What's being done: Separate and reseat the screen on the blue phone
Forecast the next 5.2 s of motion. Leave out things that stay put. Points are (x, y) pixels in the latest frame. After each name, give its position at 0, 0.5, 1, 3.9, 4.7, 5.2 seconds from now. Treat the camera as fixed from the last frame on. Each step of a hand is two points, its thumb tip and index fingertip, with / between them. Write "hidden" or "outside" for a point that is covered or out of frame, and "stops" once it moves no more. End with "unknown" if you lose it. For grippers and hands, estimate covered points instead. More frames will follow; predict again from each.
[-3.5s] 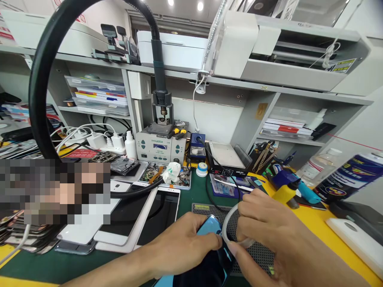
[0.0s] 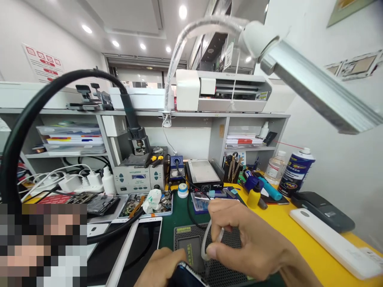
thin white tape roll: (212, 239) (258, 283) outside hidden outside hidden
right hand: (216, 246)/(224, 251) outside unknown

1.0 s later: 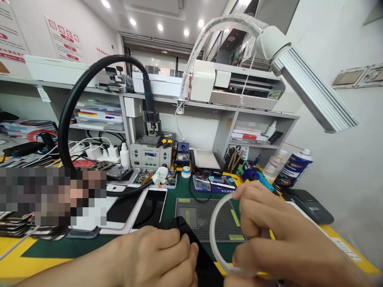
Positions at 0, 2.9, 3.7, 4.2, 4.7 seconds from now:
blue smartphone: (196, 255) outside (151, 258) (113, 251) (129, 260)
thin white tape roll: (232, 235) (204, 279) (186, 240) hidden hidden
left hand: (191, 258)/(200, 244) outside (141, 220)/(152, 233) (115, 208)/(123, 225) (143, 201)/(139, 219)
right hand: (225, 264)/(253, 279) outside (195, 211)/(191, 241) unknown

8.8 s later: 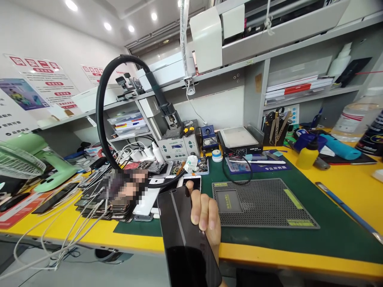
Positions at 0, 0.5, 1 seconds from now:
blue smartphone: (187, 239) (198, 229) (212, 205)
left hand: (197, 198)/(203, 185) (187, 187)/(198, 177) (188, 200)/(197, 198)
right hand: (208, 193)/(208, 229) (202, 234)/(192, 239) unknown

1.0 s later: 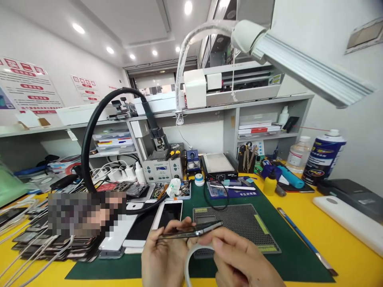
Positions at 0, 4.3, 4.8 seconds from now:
blue smartphone: (190, 231) (199, 210) (219, 221)
left hand: (167, 226)/(177, 224) (184, 194)/(207, 194) (208, 203)/(216, 201)

